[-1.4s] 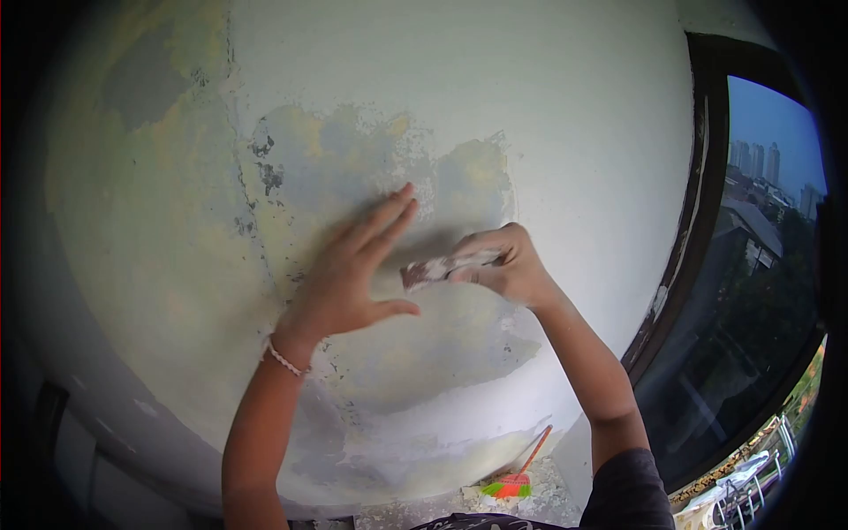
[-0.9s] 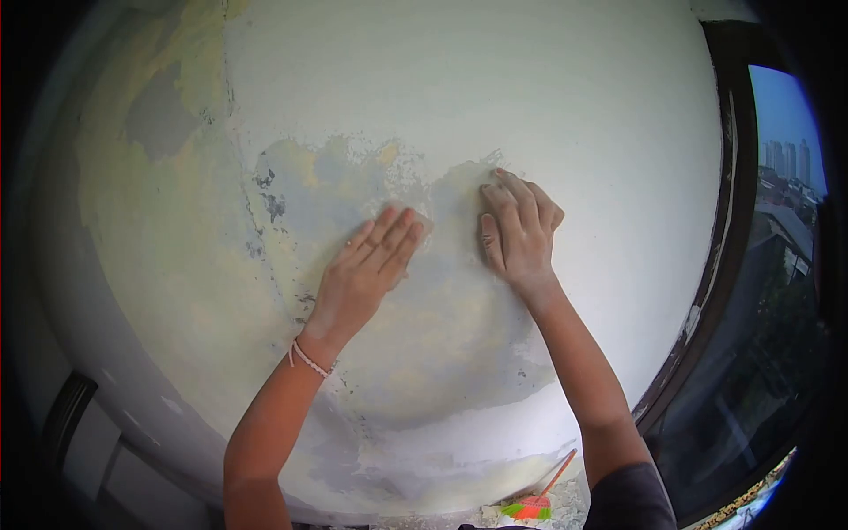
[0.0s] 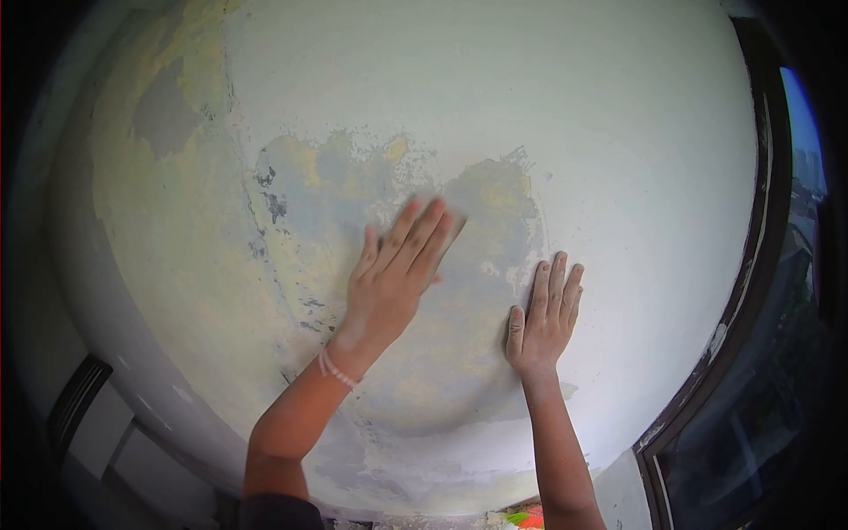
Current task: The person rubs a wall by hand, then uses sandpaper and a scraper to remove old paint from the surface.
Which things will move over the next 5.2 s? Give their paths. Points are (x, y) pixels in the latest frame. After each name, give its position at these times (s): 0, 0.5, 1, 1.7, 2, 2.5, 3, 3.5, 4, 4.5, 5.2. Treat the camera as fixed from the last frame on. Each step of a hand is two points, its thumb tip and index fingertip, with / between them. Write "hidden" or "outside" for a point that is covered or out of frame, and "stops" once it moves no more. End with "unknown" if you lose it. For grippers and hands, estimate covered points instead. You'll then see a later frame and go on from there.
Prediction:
sanding block: (441, 231) (411, 268) (420, 258) (424, 254) (423, 184) (454, 215) (458, 198) (435, 236) (407, 269) (411, 259) (375, 190)
left hand: (423, 274)/(443, 217) (405, 293)/(428, 242) (416, 290)/(434, 234) (412, 291)/(426, 236) (418, 240)/(425, 177) (452, 269)/(454, 207) (461, 255)/(463, 190) (438, 286)/(428, 230) (431, 288)/(401, 240) (426, 274)/(377, 238) (402, 242)/(363, 175)
right hand: (519, 303)/(543, 261) (521, 312)/(545, 272) (519, 313)/(541, 274) (472, 314)/(495, 271) (483, 326)/(501, 285) unknown

